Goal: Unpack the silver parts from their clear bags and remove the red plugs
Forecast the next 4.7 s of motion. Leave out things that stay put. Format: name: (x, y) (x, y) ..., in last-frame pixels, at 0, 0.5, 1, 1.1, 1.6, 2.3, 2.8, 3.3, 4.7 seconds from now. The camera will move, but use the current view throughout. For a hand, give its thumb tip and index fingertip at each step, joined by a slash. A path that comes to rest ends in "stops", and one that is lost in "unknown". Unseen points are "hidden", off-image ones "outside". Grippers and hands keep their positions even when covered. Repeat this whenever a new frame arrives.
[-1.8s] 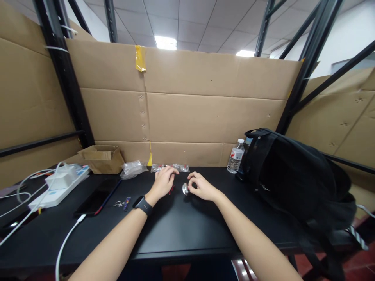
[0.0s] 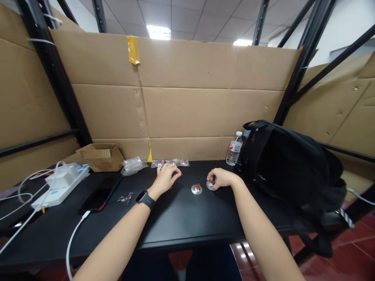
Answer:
round silver metal disc: (196, 190) (196, 190) (196, 190) (196, 190) (196, 190) (196, 190) (196, 190) (195, 190) (184, 181)
round silver metal disc: (210, 183) (202, 171) (188, 172) (188, 171) (187, 171) (186, 171) (187, 178) (183, 183) (179, 181)
small red plug: (180, 175) (186, 174) (185, 172) (185, 172) (185, 172) (187, 172) (185, 176) (184, 180) hidden
left hand: (180, 174)/(180, 175) (185, 173)/(185, 175) (185, 173)/(186, 175) (185, 173)/(185, 174) (184, 173)/(185, 174) (185, 173)/(186, 174) (183, 171)/(185, 167) (184, 180)/(185, 182) (178, 180)/(177, 180)
right hand: (214, 191)/(208, 182) (203, 180)/(199, 168) (186, 183)/(187, 169) (186, 182)/(187, 168) (185, 181)/(187, 169) (189, 173)/(189, 174) (191, 177)/(191, 180) (193, 189)/(191, 184) (186, 182)/(180, 178)

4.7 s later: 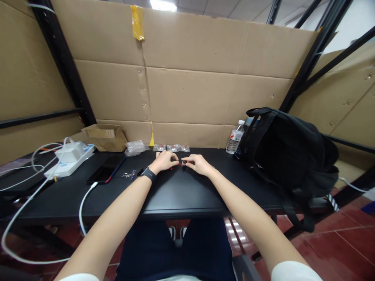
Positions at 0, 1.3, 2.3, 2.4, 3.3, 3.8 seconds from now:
round silver metal disc: (184, 163) (196, 154) (196, 163) (195, 164) (191, 160) hidden
round silver metal disc: (179, 163) (194, 154) (194, 163) (193, 164) (190, 160) hidden
left hand: (178, 162)/(178, 162) (183, 162)/(183, 164) (184, 175)/(191, 172) (184, 175)/(191, 173) (180, 170)/(188, 170) (174, 161)/(184, 158)
right hand: (186, 164)/(180, 160) (194, 160)/(191, 151) (194, 170)/(193, 166) (194, 171)/(191, 167) (187, 164)/(187, 159) (191, 168)/(189, 162)

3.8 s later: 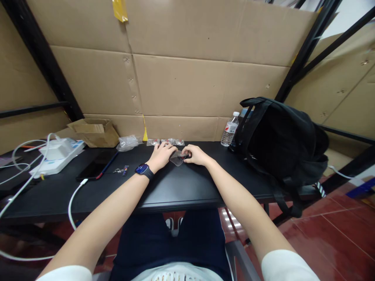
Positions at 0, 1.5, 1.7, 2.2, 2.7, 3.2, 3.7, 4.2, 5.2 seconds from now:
round silver metal disc: hidden hidden hidden hidden hidden hidden hidden (203, 161) (187, 156)
small clear plastic bag: (177, 158) (180, 149) (183, 151) (181, 157) (179, 156) (183, 159) (184, 153) (189, 143) (189, 143)
left hand: (168, 155)/(178, 152) (174, 146)/(172, 137) (177, 151)/(177, 140) (174, 157)/(177, 157) (177, 162)/(178, 157) (176, 157)/(180, 154) (164, 147)/(167, 142) (163, 151)/(166, 150) (171, 160)/(170, 160)
right hand: (186, 161)/(183, 156) (190, 147)/(194, 143) (191, 152)/(196, 144) (188, 157)/(183, 157) (185, 158)/(182, 157) (187, 155)/(186, 152) (188, 157)/(184, 157) (196, 148)/(191, 145) (189, 162)/(184, 153)

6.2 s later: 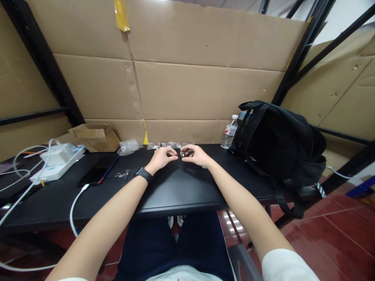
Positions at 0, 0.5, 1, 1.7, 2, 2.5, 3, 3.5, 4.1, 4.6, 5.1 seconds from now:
round silver metal disc: (182, 154) (181, 151) (178, 152) (178, 152) (178, 154) (179, 155) (180, 156) (181, 156) (179, 158) (187, 161) (187, 161)
small red plug: (177, 155) (178, 153) (175, 153) (177, 152) (178, 155) (179, 156) (180, 156) (182, 156) (183, 156) (188, 158) (188, 158)
left hand: (178, 158)/(176, 156) (178, 154)/(179, 154) (177, 152)/(177, 154) (177, 152)/(176, 153) (178, 154)/(177, 155) (178, 157)/(177, 158) (179, 157)/(178, 157) (182, 161)/(180, 151) (181, 164)/(180, 156) (163, 164)/(162, 165) (169, 165)/(167, 166)
right hand: (182, 161)/(181, 151) (181, 158)/(181, 148) (177, 158)/(179, 152) (177, 158)/(180, 154) (179, 154)/(179, 155) (180, 156)/(181, 158) (181, 156)/(182, 159) (181, 155)/(183, 157) (185, 155)/(186, 156) (192, 157)/(193, 157) (207, 170)/(203, 163)

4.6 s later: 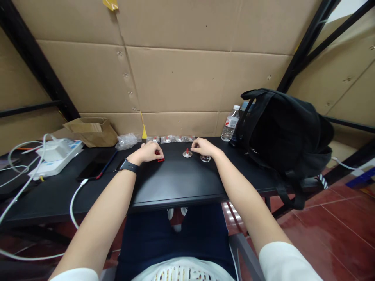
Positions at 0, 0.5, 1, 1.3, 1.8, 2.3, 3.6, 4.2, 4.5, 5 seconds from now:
round silver metal disc: (187, 155) (187, 155) (187, 155) (187, 155) (187, 155) (187, 155) (180, 160) (179, 158) (176, 144) (178, 146)
round silver metal disc: (205, 158) (204, 157) (200, 151) (184, 145) (178, 147) (178, 145) (185, 154) (187, 156) (183, 142) (180, 145)
small red plug: hidden (169, 158) (174, 153) (176, 148) (176, 148) (177, 145) hidden hidden hidden hidden
left hand: (163, 157)/(161, 159) (168, 158)/(167, 160) (175, 153)/(173, 153) (176, 149)/(176, 149) (177, 147)/(177, 148) (177, 146)/(177, 146) (179, 157)/(181, 157) (177, 155)/(178, 158) (174, 144)/(174, 146) (176, 144)/(177, 144)
right hand: (192, 150)/(193, 150) (207, 163)/(203, 156) (203, 158)/(198, 151) (184, 153)/(182, 143) (178, 154)/(176, 143) (178, 150)/(180, 145) (187, 153)/(187, 154) (190, 154)/(190, 156) (187, 141)/(187, 144) (179, 143)/(182, 144)

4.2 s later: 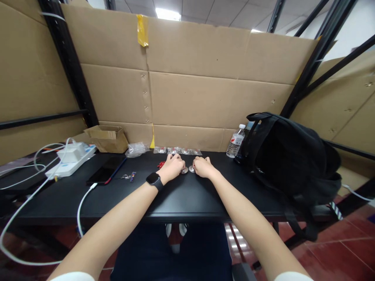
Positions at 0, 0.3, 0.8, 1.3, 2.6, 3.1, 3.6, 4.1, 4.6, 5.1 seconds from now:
round silver metal disc: (185, 170) (183, 157) (184, 158) (190, 156) (203, 152) (201, 155) (200, 162) (194, 166) (188, 166) hidden
round silver metal disc: (192, 169) (190, 155) (187, 158) (193, 156) (204, 152) (203, 155) (202, 162) (196, 165) (190, 166) hidden
left hand: (183, 167)/(183, 170) (181, 156)/(181, 158) (183, 156)/(183, 156) (168, 147)/(168, 145) (188, 172)/(187, 174) (189, 173)/(193, 171) (188, 174)/(193, 171) (185, 178)/(192, 173) stops
right hand: (195, 168)/(195, 169) (193, 154)/(193, 157) (187, 156)/(189, 157) (186, 161)/(186, 152) (198, 156)/(198, 147) (198, 161)/(198, 151) (197, 169)/(198, 165) (194, 172)/(194, 169) (191, 170)/(193, 169) (186, 164)/(191, 163)

